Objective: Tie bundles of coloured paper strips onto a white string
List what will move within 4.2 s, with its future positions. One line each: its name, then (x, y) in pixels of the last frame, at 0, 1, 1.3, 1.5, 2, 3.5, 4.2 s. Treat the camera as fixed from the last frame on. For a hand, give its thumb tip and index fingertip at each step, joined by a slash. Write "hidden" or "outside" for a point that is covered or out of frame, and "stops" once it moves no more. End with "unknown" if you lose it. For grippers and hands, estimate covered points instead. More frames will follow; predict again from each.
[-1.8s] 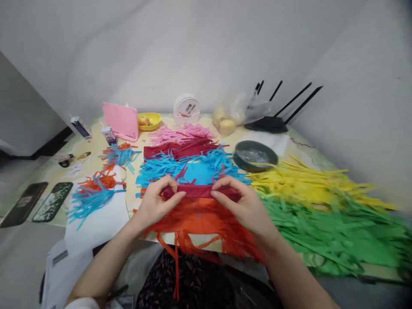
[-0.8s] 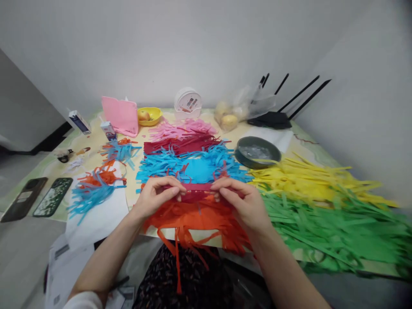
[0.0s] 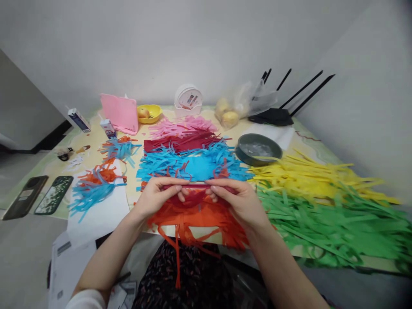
dark red fringed paper bundle: (195, 188) (197, 190) (192, 188) (189, 183) (208, 168) (160, 203) (171, 199)
left hand: (184, 187)/(189, 183) (185, 193)/(191, 196) (179, 201)/(190, 199) (181, 192)/(190, 191) (194, 163)/(198, 162) (169, 182)/(174, 180) (175, 186)/(178, 187)
right hand: (211, 188)/(205, 183) (214, 196)/(203, 180) (195, 201)/(190, 203) (192, 198)/(193, 198) (200, 165)/(198, 163) (179, 189)/(179, 180) (180, 184)/(179, 186)

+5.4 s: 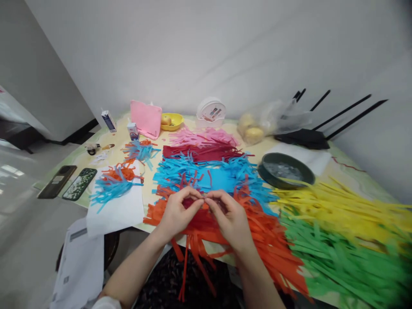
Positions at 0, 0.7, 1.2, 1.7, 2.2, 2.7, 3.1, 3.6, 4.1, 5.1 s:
dark red fringed paper bundle: (200, 210) (201, 218) (194, 204) (150, 165) (129, 148) (132, 149) stops
dark red fringed paper bundle: hidden hidden hidden hidden hidden hidden (206, 150) (208, 150) (211, 149) (180, 132)
left hand: (203, 199)/(203, 200) (209, 204)/(203, 199) (194, 198)/(192, 201) unknown
right hand: (206, 199)/(203, 201) (208, 199)/(206, 201) (201, 189)/(202, 193) (227, 158)/(224, 158) (223, 150)/(220, 152) (221, 157)/(219, 158) (220, 157)/(218, 158) (216, 155)/(218, 156) (216, 154)/(218, 155) unknown

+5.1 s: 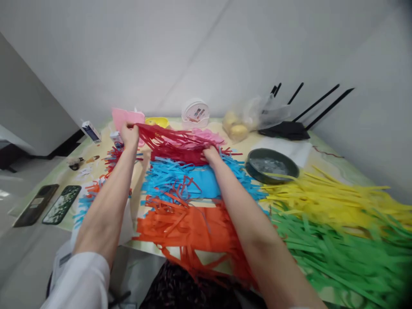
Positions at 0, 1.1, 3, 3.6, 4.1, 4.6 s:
dark red fringed paper bundle: (164, 139) (121, 121) (193, 174) (218, 196) (218, 190) (217, 204)
left hand: (134, 127)/(135, 125) (90, 98)/(89, 95) unknown

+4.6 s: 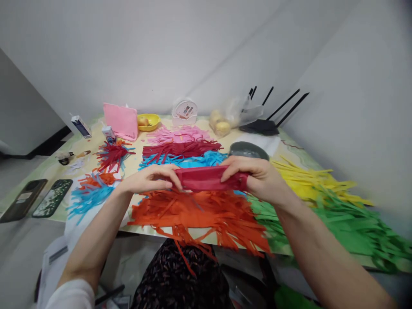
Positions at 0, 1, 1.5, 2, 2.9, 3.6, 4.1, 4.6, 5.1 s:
dark red fringed paper bundle: (203, 179) (194, 180) (195, 184) (199, 183) (202, 180) (200, 183) (196, 186) stops
left hand: (176, 185)/(176, 190) (179, 178)/(180, 175) (190, 185)/(189, 185) (192, 181)/(179, 186) (187, 175)/(190, 175) (185, 186)/(186, 192) (184, 186)/(183, 187) (185, 186)/(187, 191) (175, 185)/(180, 188)
right hand: (234, 177)/(223, 185) (205, 177)/(204, 175) (200, 183)/(202, 185) (208, 180)/(221, 186) (218, 179)/(215, 178) (221, 182)/(217, 184) (211, 186)/(208, 188) (208, 184)/(207, 184) (209, 184)/(207, 188)

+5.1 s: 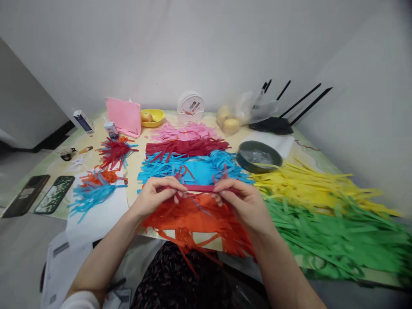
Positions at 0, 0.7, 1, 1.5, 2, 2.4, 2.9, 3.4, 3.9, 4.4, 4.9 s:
dark red fringed paper bundle: (200, 189) (191, 187) (194, 184) (197, 190) (200, 199) (187, 188) (200, 170) (181, 163) (179, 166) (166, 167) (159, 176)
left hand: (180, 190)/(185, 193) (181, 185)/(175, 187) (178, 183)/(184, 182) (175, 189)/(177, 196) (190, 201)/(191, 204) (183, 197)/(191, 193) (187, 161)/(190, 157) (164, 145)/(165, 147) (172, 153)/(171, 154) (169, 154)/(169, 155) (173, 157)/(173, 158)
right hand: (217, 190)/(215, 194) (207, 187)/(208, 191) (209, 185)/(203, 182) (214, 194)/(210, 199) (215, 211)/(202, 210) (191, 198)/(190, 202) (191, 164)/(188, 160) (245, 141)/(244, 144) (245, 142)/(245, 143) (169, 150)/(172, 151) (170, 156)/(175, 155)

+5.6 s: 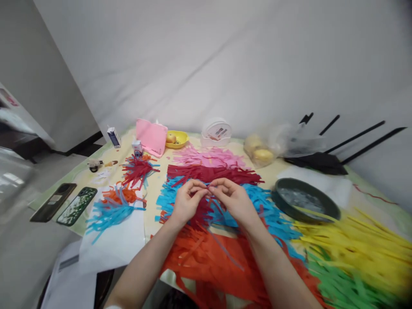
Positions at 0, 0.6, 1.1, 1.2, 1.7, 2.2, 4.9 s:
dark red fringed paper bundle: (202, 209) (198, 216) (191, 225) (178, 223) (103, 222) (108, 212) (108, 212)
pink fringed paper sheet: hidden hidden hidden hidden hidden (210, 157) (179, 108)
left hand: (209, 190)/(205, 189) (214, 194)/(210, 192) (199, 196)/(202, 195) (165, 193)/(169, 191) (133, 217)/(136, 218) (204, 166)/(204, 167) (160, 97)/(162, 99)
right hand: (207, 188)/(210, 188) (213, 191)/(215, 193) (214, 199)/(214, 199) (211, 211)/(207, 207) (217, 200)/(214, 202) (220, 159)/(217, 159) (215, 154)/(216, 154)

